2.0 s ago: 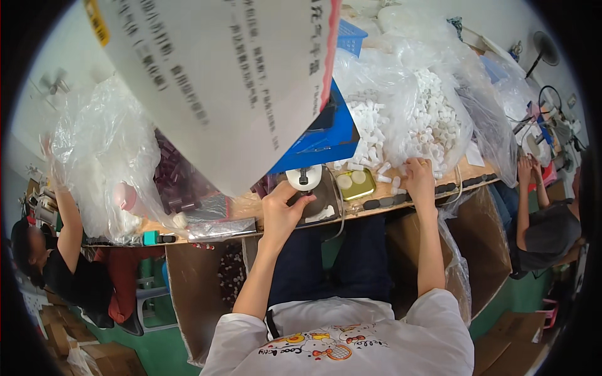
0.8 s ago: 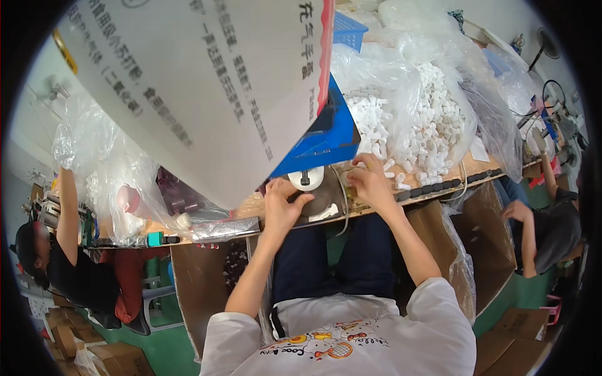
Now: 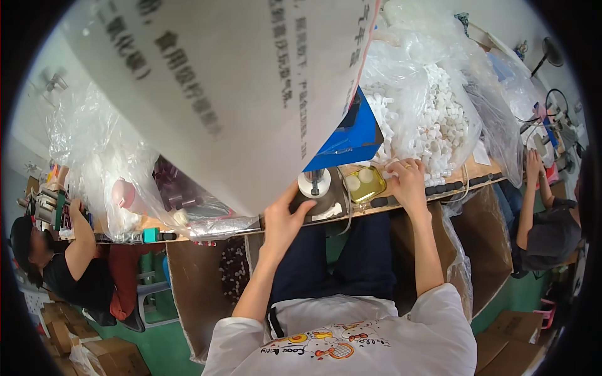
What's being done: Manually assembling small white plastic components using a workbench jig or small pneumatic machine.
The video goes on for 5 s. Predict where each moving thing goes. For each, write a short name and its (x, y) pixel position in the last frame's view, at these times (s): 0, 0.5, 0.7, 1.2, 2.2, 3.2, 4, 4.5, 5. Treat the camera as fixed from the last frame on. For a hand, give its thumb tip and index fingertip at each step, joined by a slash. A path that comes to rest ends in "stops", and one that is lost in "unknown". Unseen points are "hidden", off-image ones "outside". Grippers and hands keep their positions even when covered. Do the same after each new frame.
dark purple tube: (295, 203) (241, 240) hidden hidden hidden hidden hidden hidden hidden
small white plastic insert: hidden (363, 171) (316, 189) (309, 190) hidden hidden hidden hidden hidden
left hand: (309, 201)/(300, 180) (252, 243)/(243, 222) (246, 209)/(247, 194) (255, 189)/(253, 172) (313, 194)/(307, 184) (310, 204)/(302, 191) (256, 181)/(245, 177) (312, 196)/(308, 184) (317, 195)/(307, 190)
right hand: (395, 174)/(391, 169) (363, 175)/(361, 167) (319, 188)/(319, 178) (337, 182)/(338, 168) (340, 178)/(339, 169) (396, 177)/(394, 168) (322, 190)/(318, 177) (416, 170)/(413, 159) (358, 185)/(358, 180)

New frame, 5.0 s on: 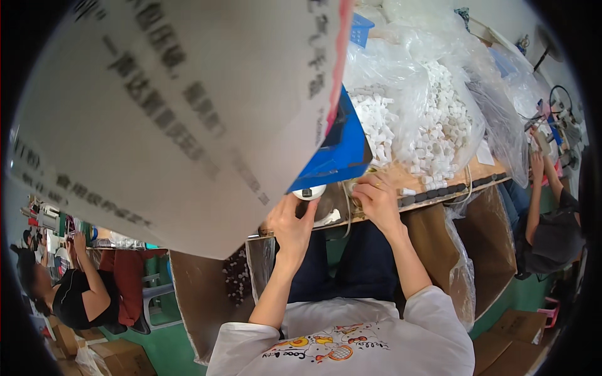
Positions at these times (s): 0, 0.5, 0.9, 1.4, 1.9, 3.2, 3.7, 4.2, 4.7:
dark purple tube: (301, 209) (301, 208) (280, 225) (255, 246) hidden hidden hidden hidden hidden
small white plastic insert: hidden hidden (372, 165) (352, 185) hidden hidden hidden hidden hidden
left hand: (316, 200)/(306, 195) (307, 201)/(303, 195) (311, 210)/(291, 188) (262, 248)/(254, 232) (232, 182)/(227, 175) (311, 201)/(304, 195) (315, 206)/(307, 193) (239, 199)/(234, 183) (251, 193)/(241, 182)
right hand: (358, 189)/(359, 184) (316, 200)/(311, 190) (369, 167)/(367, 161) (338, 183)/(334, 178) (311, 198)/(310, 190) (314, 198)/(309, 190) (352, 165)/(353, 154) (316, 195)/(310, 191) (304, 209)/(302, 204)

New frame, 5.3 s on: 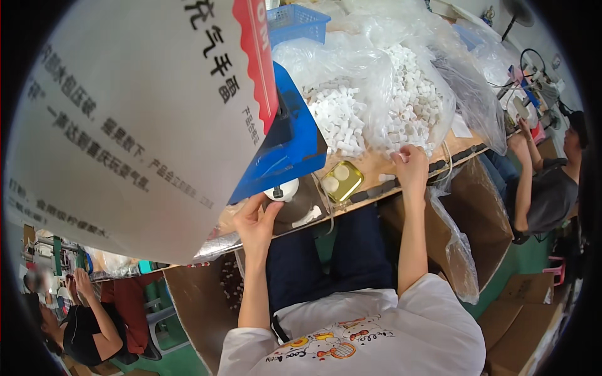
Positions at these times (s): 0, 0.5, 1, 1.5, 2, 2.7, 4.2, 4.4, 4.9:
dark purple tube: (264, 206) (272, 211) (274, 205) (277, 211) (278, 211) (279, 209) hidden hidden hidden
left hand: (277, 201)/(268, 189) (290, 204)/(281, 194) (293, 199)/(285, 190) (287, 199)/(282, 194) (292, 203)/(286, 195) (293, 201)/(284, 191) (265, 199)/(254, 188) (292, 198)/(283, 190) (296, 204)/(288, 191)
right hand: (389, 154)/(395, 152) (451, 265)/(455, 256) (390, 157)/(392, 148) (364, 165)/(366, 158) (306, 190)/(302, 182) (391, 144)/(390, 138) (330, 176)/(328, 169) (400, 159)/(395, 155) (341, 180)/(340, 176)

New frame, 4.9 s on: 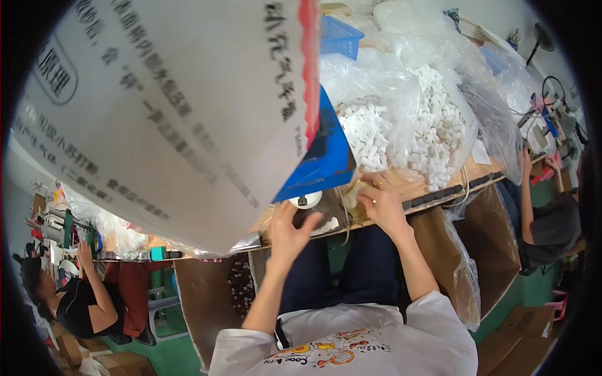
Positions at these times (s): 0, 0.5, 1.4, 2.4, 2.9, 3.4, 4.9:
left hand: (314, 214)/(307, 201) (309, 209)/(303, 202) (315, 221)/(308, 204) (299, 205)/(294, 194) (306, 212)/(300, 205) (305, 205)/(298, 195) (312, 210)/(306, 199)
right hand: (360, 195)/(359, 190) (316, 212)/(306, 204) (339, 181)/(336, 174) (414, 156)/(418, 154) (339, 192)/(338, 186) (333, 197)/(331, 189) (354, 179)/(355, 166)

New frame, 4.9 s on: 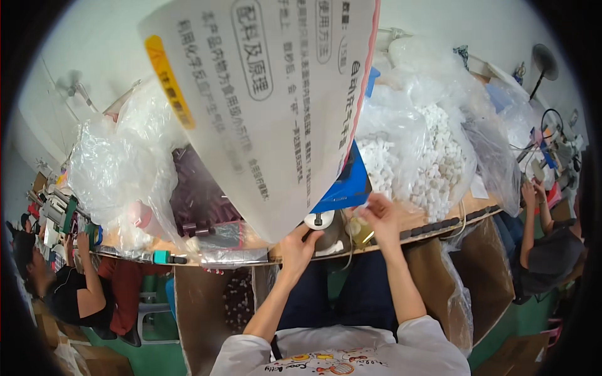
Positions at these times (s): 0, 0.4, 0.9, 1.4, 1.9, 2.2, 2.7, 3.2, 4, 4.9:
dark purple tube: hidden hidden hidden (305, 235) (298, 234) (302, 238) (300, 241) (299, 244) (241, 280) hidden
left hand: (320, 234)/(316, 224) (278, 271)/(274, 259) (278, 214)/(262, 213) (317, 233)/(314, 224) (316, 234)/(313, 224) (315, 234)/(311, 225) (317, 234)/(311, 224) (320, 243)/(307, 221) (246, 288)/(239, 266) (314, 232)/(308, 221)
right hand: (361, 209)/(363, 197) (322, 227)/(322, 214) (316, 230)/(315, 220) (416, 204)/(417, 195) (354, 220)/(354, 211) (327, 232)/(319, 225) (365, 204)/(366, 197) (386, 201)/(389, 194) (326, 222)/(325, 215) (414, 199)/(414, 196)

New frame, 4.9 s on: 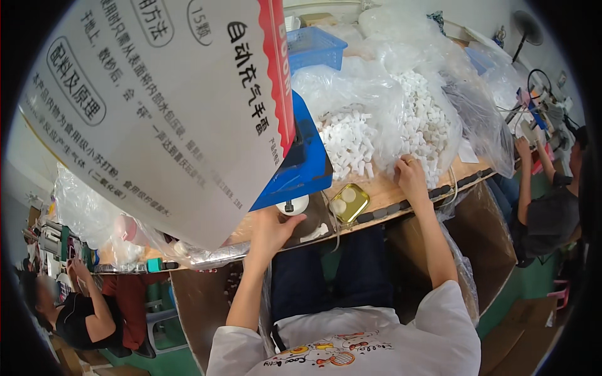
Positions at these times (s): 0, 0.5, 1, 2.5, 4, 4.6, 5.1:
left hand: (296, 216)/(288, 206) (303, 219)/(294, 208) (302, 215)/(292, 218) (222, 213)/(220, 199) (302, 219)/(293, 206) (299, 217)/(292, 210) (305, 224)/(292, 213)
right hand: (399, 170)/(399, 167) (361, 194)/(360, 191) (304, 216)/(300, 208) (297, 216)/(294, 207) (357, 196)/(353, 190) (304, 217)/(298, 211) (368, 181)/(367, 175)

